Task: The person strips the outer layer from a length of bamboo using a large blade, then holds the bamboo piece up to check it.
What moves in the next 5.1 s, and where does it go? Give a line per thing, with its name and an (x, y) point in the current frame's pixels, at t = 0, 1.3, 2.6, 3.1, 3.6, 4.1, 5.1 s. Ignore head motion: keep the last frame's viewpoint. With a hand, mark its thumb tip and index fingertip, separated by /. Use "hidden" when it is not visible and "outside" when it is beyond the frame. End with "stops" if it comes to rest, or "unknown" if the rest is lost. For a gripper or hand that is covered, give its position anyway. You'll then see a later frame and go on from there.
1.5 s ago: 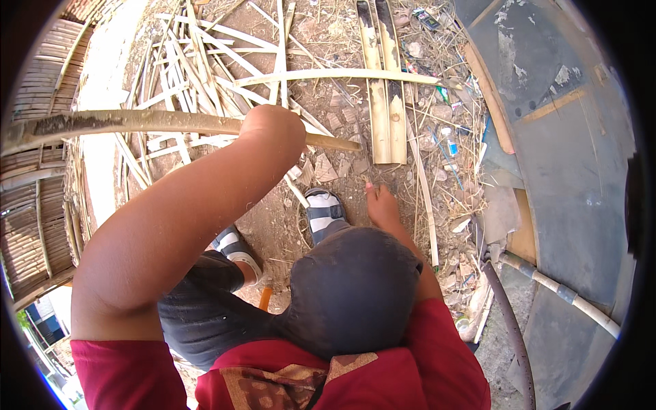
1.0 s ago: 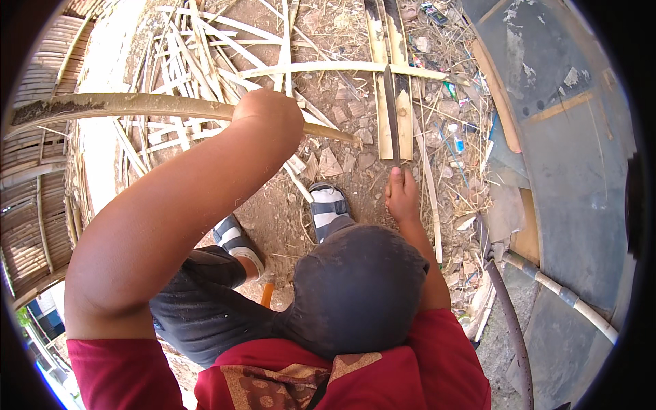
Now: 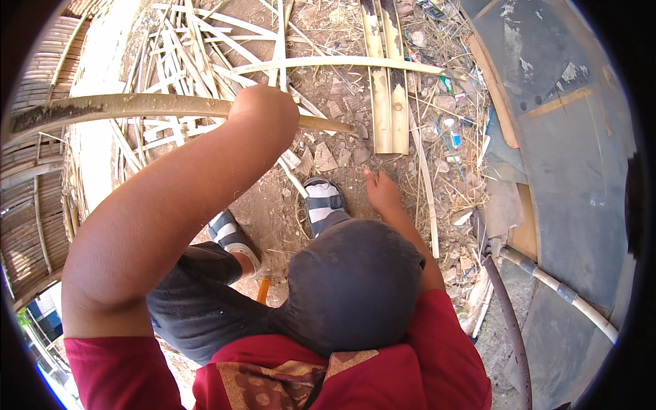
long split bamboo slat: (205, 107) (200, 70) (242, 97) (247, 94) (237, 87) (228, 93) (218, 96)
machete with wooden handle: (367, 147) (338, 65) (386, 132) (371, 129) (374, 127) (383, 112) (371, 141)
left hand: (291, 129)/(273, 125) (346, 146)/(349, 127) (57, 67)/(118, 81) (74, 51)/(129, 55) (83, 46)/(130, 41) (84, 52)/(132, 52) (83, 63)/(133, 62)
right hand: (367, 170)/(378, 177) (332, 144)/(343, 120) (384, 181)/(396, 174) (362, 172)/(371, 175) (368, 171)/(373, 177) (377, 163)/(372, 166) (380, 163)/(365, 180)

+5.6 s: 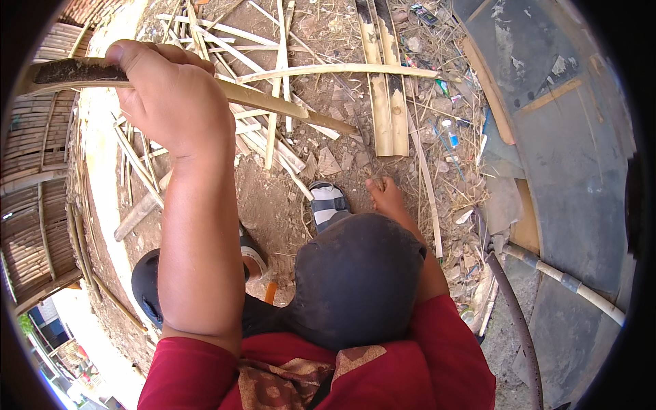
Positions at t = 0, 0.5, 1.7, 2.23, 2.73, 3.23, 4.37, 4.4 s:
long split bamboo slat: (240, 94) (235, 98) (234, 101) (232, 100) (233, 103) (236, 105) (234, 113) (234, 113)
machete with wooden handle: (367, 156) (414, 120) (413, 119) (392, 118) (389, 131) (375, 142) (380, 146) (386, 136)
left hand: (112, 55)/(183, 66) (114, 63)/(162, 63) (113, 61)/(184, 71) (112, 64)/(172, 71) (113, 66)/(170, 70) (113, 68)/(184, 75) (114, 74)/(181, 86) (111, 76)/(186, 88)
right hand: (371, 179)/(378, 184) (391, 164)/(401, 163) (390, 170)/(399, 165) (376, 174)/(384, 172) (378, 183)/(385, 179) (375, 187)/(382, 180) (374, 192)/(376, 188) (375, 189)/(376, 187)

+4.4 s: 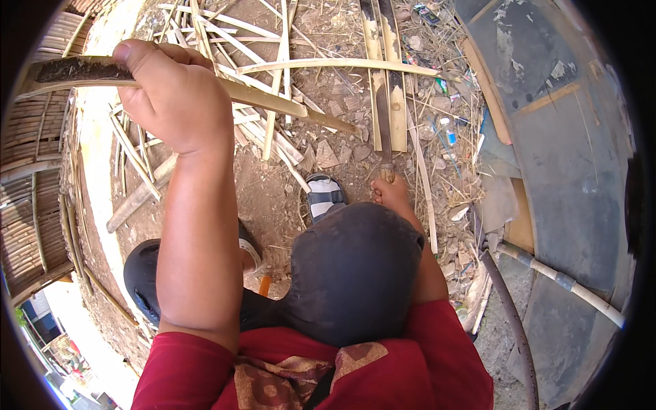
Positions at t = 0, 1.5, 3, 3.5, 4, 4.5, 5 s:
long split bamboo slat: (242, 93) (239, 99) (82, 179) (89, 187) (150, 179) (195, 177) (212, 160)
machete with wooden handle: (384, 131) (374, 160) outside hidden hidden outside outside
left hand: (118, 48)/(194, 66) (117, 60)/(174, 74) (39, 288)/(45, 289) (63, 272)/(66, 255) (126, 250)/(143, 246) (173, 223)/(177, 222) (203, 224)/(204, 224)
right hand: (373, 183)/(373, 181) (371, 188)/(380, 183) (374, 27)/(387, 38) outside (144, 81)/(164, 60) (150, 92)/(163, 70) (174, 73)/(187, 55)

